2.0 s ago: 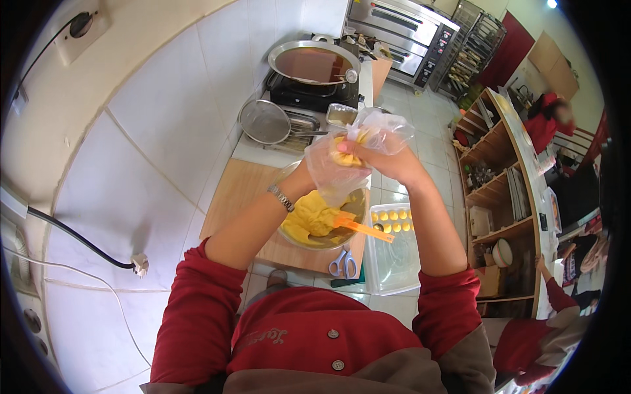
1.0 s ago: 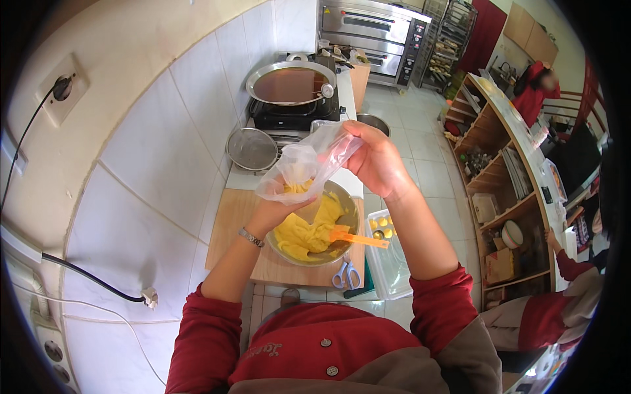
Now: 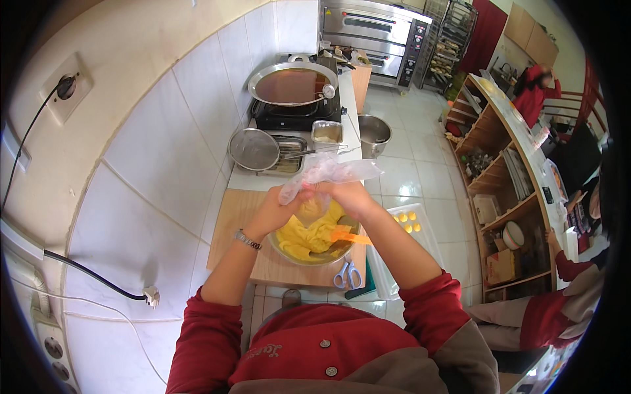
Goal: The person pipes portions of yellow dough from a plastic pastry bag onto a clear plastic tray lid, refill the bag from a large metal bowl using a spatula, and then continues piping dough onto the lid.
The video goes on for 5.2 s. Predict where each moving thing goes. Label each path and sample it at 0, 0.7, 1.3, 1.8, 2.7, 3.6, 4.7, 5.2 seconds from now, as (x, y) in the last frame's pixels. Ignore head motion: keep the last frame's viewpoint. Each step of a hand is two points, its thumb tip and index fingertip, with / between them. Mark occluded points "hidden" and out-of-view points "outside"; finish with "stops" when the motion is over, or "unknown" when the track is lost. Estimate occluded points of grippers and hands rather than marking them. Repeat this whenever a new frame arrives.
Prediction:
plastic piping bag of yellow dough: (312, 200) (301, 194) (326, 197) (319, 209) (337, 198) (349, 186) (347, 193) (335, 197)
left hand: (308, 195)/(308, 191) (301, 190)/(299, 178) (319, 204)/(330, 182) (322, 233)/(311, 187) (274, 248)/(267, 236) (261, 253)/(261, 248) (276, 245)/(277, 241) (267, 248)/(270, 244)
right hand: (310, 184)/(309, 174) (312, 191)/(313, 157) (304, 210)/(300, 189) (310, 194)/(307, 191) (333, 173)/(332, 185) (346, 159)/(347, 172) (342, 171)/(344, 177) (319, 177)/(321, 180)

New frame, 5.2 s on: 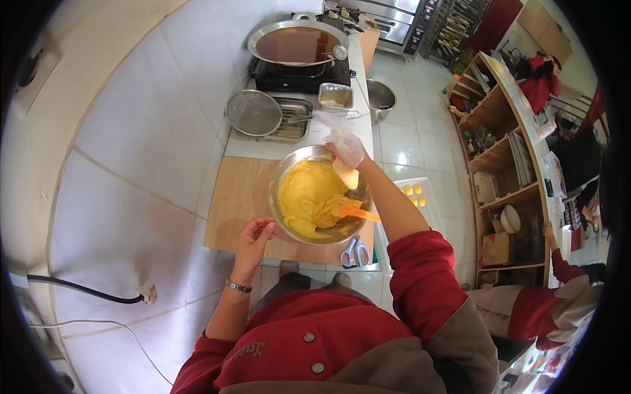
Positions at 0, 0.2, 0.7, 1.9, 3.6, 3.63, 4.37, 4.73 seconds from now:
plastic piping bag of yellow dough: (344, 167) (350, 161) (445, 232) (461, 264) (466, 220) (465, 219) (440, 208) (439, 208)
small metal ring mold: (385, 208) (385, 208) (385, 208) (384, 208) (426, 211) stops
left hand: (271, 225)/(273, 220) (274, 224)/(276, 219) (346, 281)/(347, 277) (381, 218)/(372, 208) (422, 224)/(417, 212) stops
right hand: (327, 145)/(329, 148) (342, 137)/(347, 144) (465, 225)/(465, 232) (469, 257)/(471, 258) (481, 208)/(480, 217) (481, 207)/(479, 215) (448, 197)/(446, 208) (447, 196)/(446, 208)

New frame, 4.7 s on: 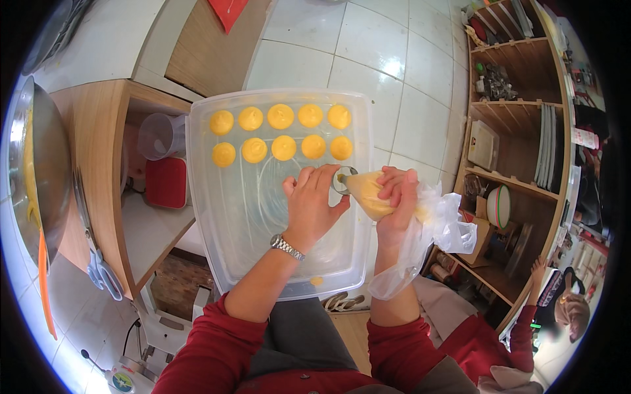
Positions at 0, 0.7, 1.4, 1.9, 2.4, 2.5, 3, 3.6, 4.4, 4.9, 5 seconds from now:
plastic piping bag of yellow dough: (376, 194) (378, 195) (378, 196) (376, 196) (426, 203) (428, 206) (398, 211) (343, 195) stops
small metal ring mold: (343, 179) (344, 180) hidden hidden (337, 185) (326, 182) (317, 179) stops
right hand: (411, 173)/(395, 202) (416, 170)/(398, 201) (416, 172)/(399, 201) (413, 172)/(396, 202) (472, 199)/(463, 212) (476, 201)/(465, 219) (461, 198)/(440, 231) (385, 172)/(368, 207) stops

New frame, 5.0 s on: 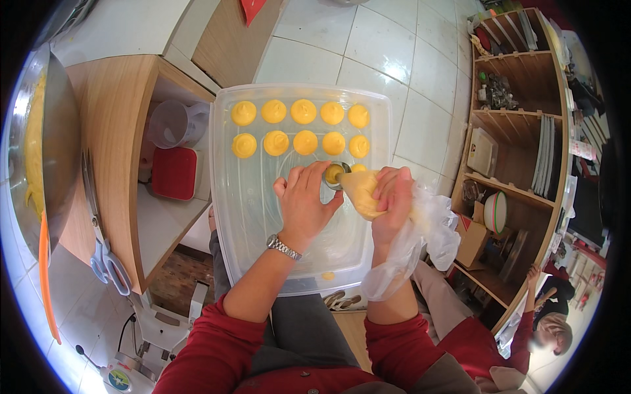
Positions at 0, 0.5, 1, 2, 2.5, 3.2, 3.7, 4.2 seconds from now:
plastic piping bag of yellow dough: (368, 193) (414, 202) (406, 206) (329, 189) (330, 190) (331, 189) (401, 189) (382, 197)
small metal ring mold: (336, 175) (332, 179) (309, 174) (311, 173) (310, 173) (309, 175) (307, 177) (282, 174)
left hand: (337, 195)/(329, 164) (335, 199)/(323, 167) (313, 193)/(298, 165) stops
right hand: (409, 171)/(390, 203) (470, 195)/(456, 220) (469, 197)/(452, 226) (366, 155)/(349, 193) (368, 153)/(354, 195) (368, 153)/(356, 192) (457, 177)/(446, 204) (456, 176)/(438, 213)

